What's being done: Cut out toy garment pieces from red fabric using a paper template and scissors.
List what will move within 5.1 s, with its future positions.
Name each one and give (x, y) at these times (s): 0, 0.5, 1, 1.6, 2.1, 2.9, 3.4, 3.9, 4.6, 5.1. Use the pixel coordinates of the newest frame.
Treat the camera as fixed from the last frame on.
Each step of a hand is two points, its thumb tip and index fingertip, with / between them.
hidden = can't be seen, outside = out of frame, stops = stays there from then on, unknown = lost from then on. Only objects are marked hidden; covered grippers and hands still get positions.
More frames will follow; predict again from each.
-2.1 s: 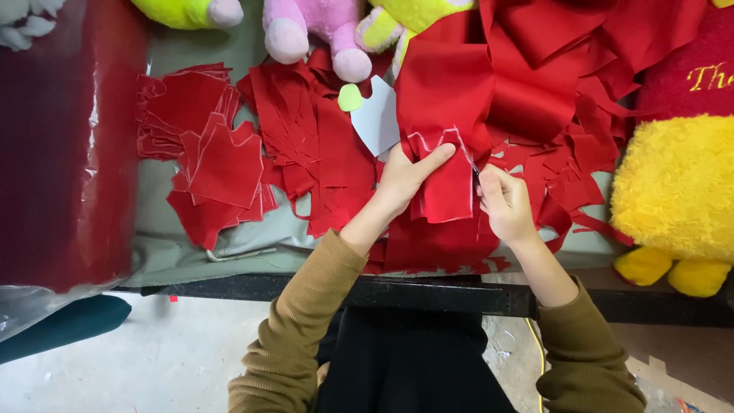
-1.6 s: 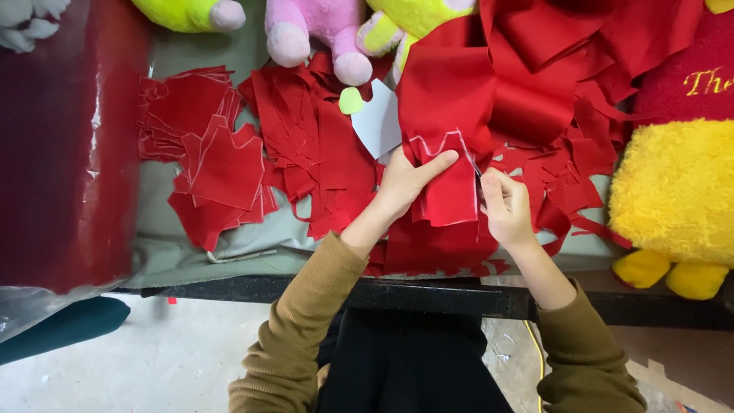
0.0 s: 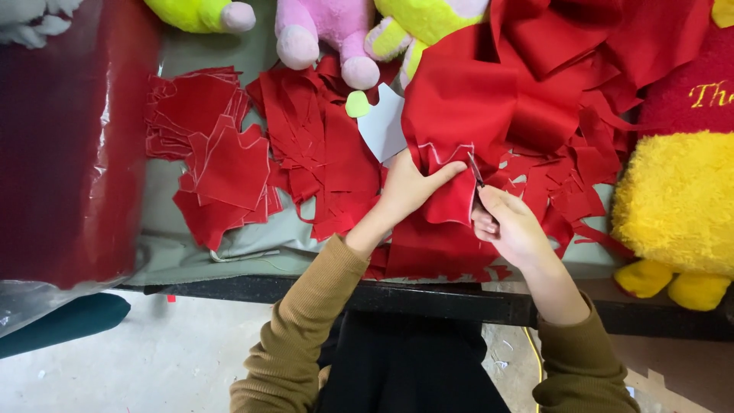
left hand: (457, 165)/(439, 155) (461, 166)/(448, 150) (463, 165)/(451, 149) (462, 164)/(452, 151) (470, 168)/(458, 162) (472, 172)/(460, 168) (476, 170)/(464, 165) (474, 164)/(461, 166) stops

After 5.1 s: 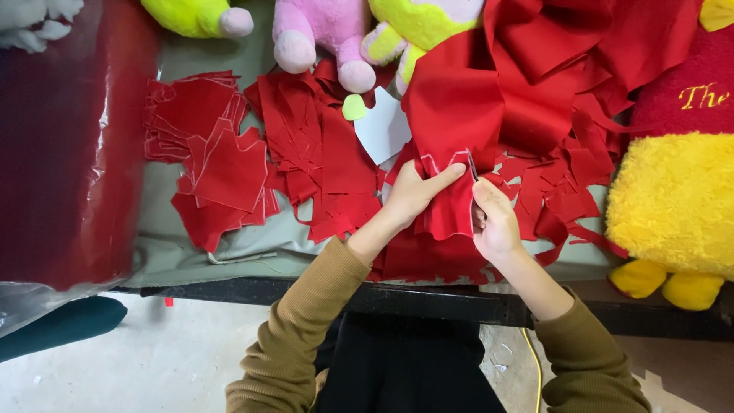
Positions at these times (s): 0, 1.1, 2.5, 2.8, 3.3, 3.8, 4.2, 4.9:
black-handled scissors: (475, 178) (478, 176) (479, 157) (484, 153) (474, 156) stops
right hand: (474, 179)/(475, 202) (478, 182)/(470, 191) (487, 155)/(491, 181) (491, 149)/(490, 177) (477, 152)/(492, 180) (480, 157)/(490, 182) (481, 155)/(491, 182) (479, 151)/(490, 179)

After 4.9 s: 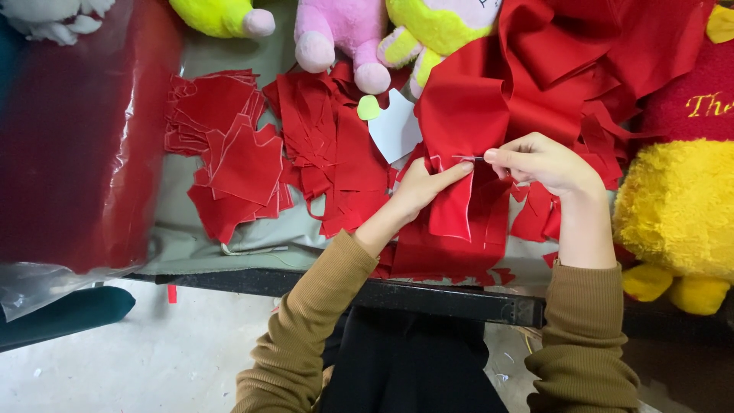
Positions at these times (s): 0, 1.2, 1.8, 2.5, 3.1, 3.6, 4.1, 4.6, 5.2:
left hand: (478, 165)/(467, 169) (475, 167)/(463, 169) (458, 165)/(444, 165) (458, 180)/(443, 165) (459, 183)/(452, 156) stops
right hand: (487, 153)/(497, 182) (488, 156)/(501, 180) (499, 153)/(525, 177) (485, 163)/(502, 187) (491, 160)/(499, 186) (478, 150)/(482, 180) stops

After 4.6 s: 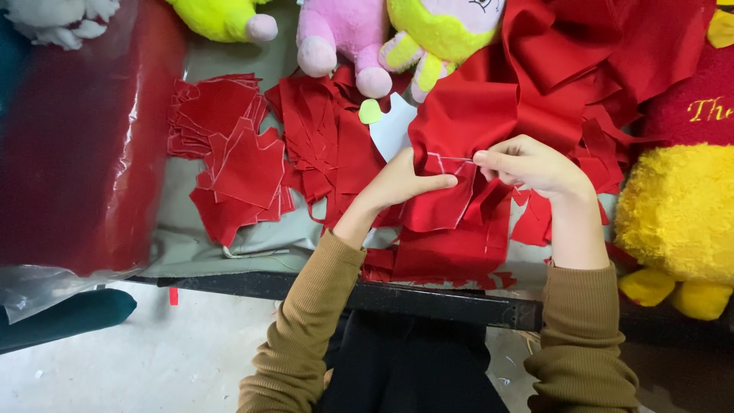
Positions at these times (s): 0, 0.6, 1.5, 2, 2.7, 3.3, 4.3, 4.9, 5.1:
left hand: (462, 182)/(457, 156) (465, 181)/(455, 153) (453, 160)/(443, 160) (456, 165)/(446, 159) (451, 167)/(443, 147) (450, 167)/(443, 144) (455, 173)/(448, 150) (461, 178)/(453, 157) (461, 180)/(452, 158)
right hand: (477, 156)/(486, 184) (476, 156)/(487, 182) (485, 152)/(496, 181) (482, 156)/(492, 183) (477, 154)/(487, 180) (477, 153)/(491, 177) (468, 159)/(483, 183) (464, 159)/(478, 184) (461, 162)/(475, 185)

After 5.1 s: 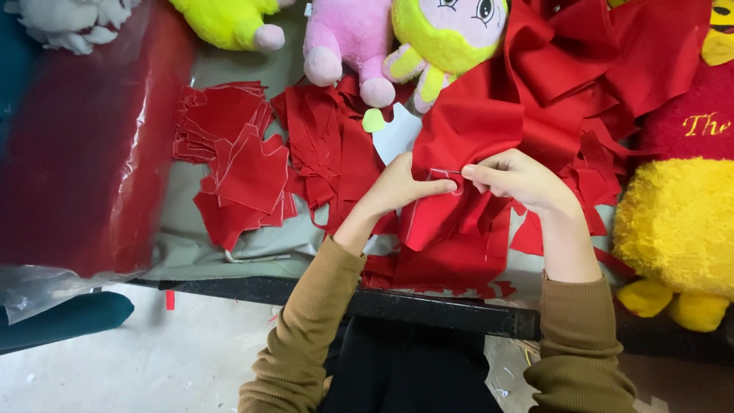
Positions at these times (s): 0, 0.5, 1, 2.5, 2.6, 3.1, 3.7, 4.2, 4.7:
black-handled scissors: (460, 173) (460, 174) (474, 166) (459, 165) (459, 166) (457, 167) (462, 171) (451, 169) (449, 173)
red fabric piece with chalk outline: (437, 209) (433, 211) (439, 200) (445, 197) (445, 197) (445, 200) (445, 204) stops
large red fabric sheet: (469, 130) (469, 130) (476, 124) stops
left hand: (463, 188)/(454, 167) (466, 187)/(454, 165) (443, 173)/(417, 122) (451, 180)/(451, 144) (449, 181)/(450, 145) (454, 185)/(455, 148) (450, 176)/(458, 145) (454, 175)/(462, 147) (456, 180)/(463, 149)
right hand: (463, 170)/(477, 193) (464, 171)/(480, 193) (481, 163)/(498, 185) (466, 162)/(476, 189) (464, 162)/(477, 190) (462, 163)/(474, 192) (469, 169)/(480, 196) (450, 168)/(462, 197) (454, 172)/(466, 196)

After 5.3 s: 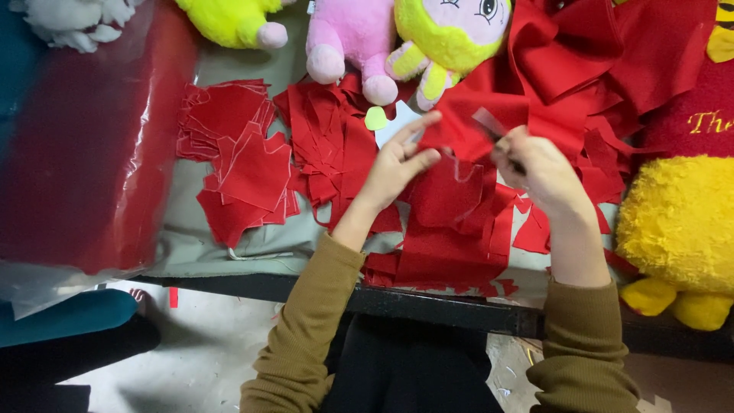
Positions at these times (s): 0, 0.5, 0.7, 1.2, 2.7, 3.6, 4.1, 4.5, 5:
black-handled scissors: (500, 137) (479, 142) (500, 127) (523, 127) (442, 186) (453, 181) (454, 183) stops
red fabric piece with chalk outline: (448, 190) (446, 180) (447, 178) (469, 172) (416, 123) (422, 129) stops
left hand: (441, 151)/(438, 108) (417, 142)/(418, 109) (420, 149)/(424, 115) (434, 172)/(434, 143) (434, 147)/(425, 143) (446, 159)/(438, 161) (446, 161)/(438, 156) (448, 166)/(439, 154) (449, 165)/(444, 165)
right hand: (507, 135)/(500, 163) (452, 178)/(472, 161) (465, 167)/(484, 144) (493, 165)/(516, 148) (437, 196)/(428, 188) (450, 185)/(440, 185) (452, 185)/(441, 186) stops

